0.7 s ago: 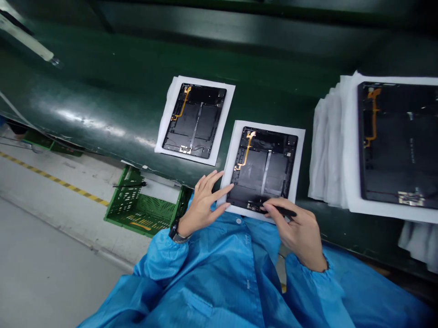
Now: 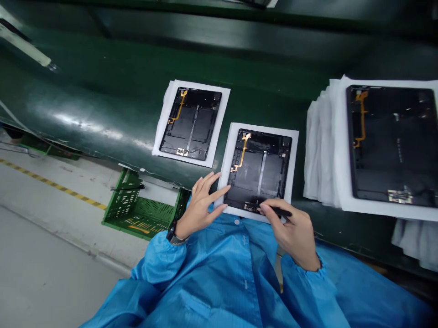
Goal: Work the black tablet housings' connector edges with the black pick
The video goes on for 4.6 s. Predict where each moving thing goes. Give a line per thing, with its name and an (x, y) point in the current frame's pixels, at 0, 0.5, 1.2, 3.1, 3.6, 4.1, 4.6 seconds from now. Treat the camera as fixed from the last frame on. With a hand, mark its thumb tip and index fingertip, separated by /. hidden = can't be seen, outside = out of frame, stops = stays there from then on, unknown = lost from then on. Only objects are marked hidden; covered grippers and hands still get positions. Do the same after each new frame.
black pick: (278, 211) (249, 222) (259, 233) hidden hidden hidden outside
black tablet housing on white foam sheet: (259, 173) (259, 173) (259, 173) (252, 182) (328, 206) (406, 177) outside
right hand: (263, 205)/(262, 207) (247, 228)/(239, 222) (250, 223)/(245, 220) unknown

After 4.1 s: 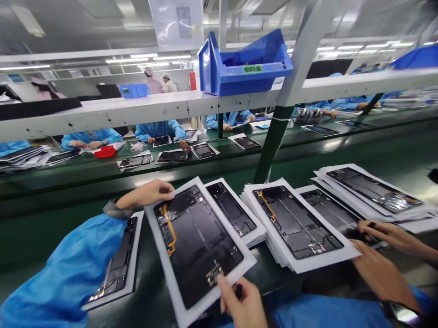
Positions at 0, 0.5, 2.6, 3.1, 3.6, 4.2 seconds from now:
black pick: hidden (258, 245) hidden hidden (202, 294) (228, 311)
black tablet housing on white foam sheet: (197, 243) (226, 215) (217, 212) stops
black tablet housing on white foam sheet: (120, 264) (120, 264) (120, 264) (120, 264) (162, 271) (177, 275)
left hand: (178, 199)/(173, 202) (210, 186)/(205, 187) unknown

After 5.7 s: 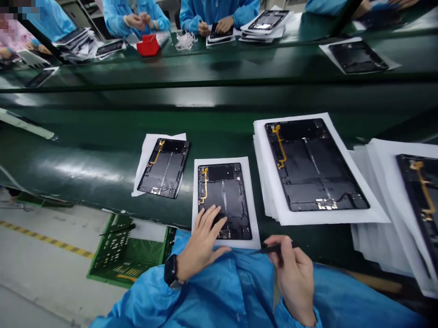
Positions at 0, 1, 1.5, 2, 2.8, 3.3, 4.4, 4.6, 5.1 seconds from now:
black pick: (275, 248) (263, 252) (262, 260) (258, 258) (262, 260) (260, 262) (264, 246) (267, 244) (270, 243)
left hand: (231, 250)/(230, 220) (225, 238)/(229, 234) (225, 238)/(229, 233) (225, 239)/(229, 235) (225, 230)/(224, 216) (226, 230)/(225, 215) (225, 231)/(224, 214) (224, 232)/(220, 213) (224, 231)/(214, 209)
right hand: (282, 236)/(265, 242) (252, 247)/(248, 241) (251, 251)/(248, 244) (250, 249)/(248, 241) (254, 250)/(253, 242) (252, 251)/(251, 243) (256, 240)/(252, 235) (257, 238)/(252, 233) (261, 240)/(256, 233)

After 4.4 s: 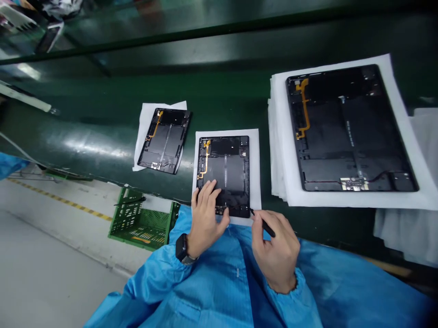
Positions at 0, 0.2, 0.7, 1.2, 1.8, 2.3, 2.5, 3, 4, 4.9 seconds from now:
black pick: (265, 225) (267, 223) (272, 222) (258, 229) (257, 231) (263, 226) (263, 227) (256, 229) (267, 219) (265, 219)
left hand: (224, 208)/(223, 191) (224, 208)/(219, 190) (223, 208)/(213, 185) stops
right hand: (256, 218)/(252, 213) (257, 216)/(252, 211) (262, 218)/(257, 211) (246, 223)/(239, 216) (246, 226)/(237, 218) (253, 222)/(245, 215) (251, 222)/(242, 216) (246, 224)/(235, 219) (256, 216)/(247, 214) (254, 217)/(245, 215)

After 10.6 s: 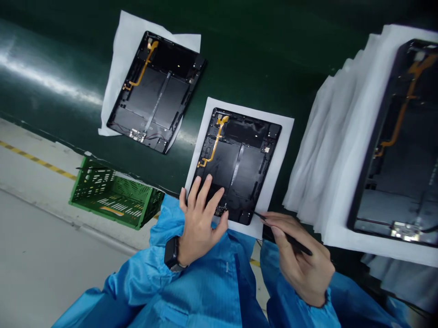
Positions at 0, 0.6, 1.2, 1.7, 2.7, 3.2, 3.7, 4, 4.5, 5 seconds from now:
black pick: (287, 237) (256, 245) (246, 232) (215, 206) (201, 201) (197, 200) (198, 199) (196, 199) (204, 200) (200, 202)
left hand: (223, 211)/(225, 190) (186, 198)/(192, 195) (188, 201)/(189, 205) (189, 199)/(193, 194) (184, 204)/(191, 194) (181, 201)/(184, 200) (184, 204)/(187, 204) stops
right hand: (271, 231)/(265, 222) (239, 236)/(236, 231) (234, 230)/(224, 222) (211, 207)/(208, 201) (195, 201)/(190, 205) (193, 201)/(190, 207) (197, 201)/(191, 206) (195, 200)/(191, 207) (197, 200)/(193, 205) (193, 203)/(192, 209)

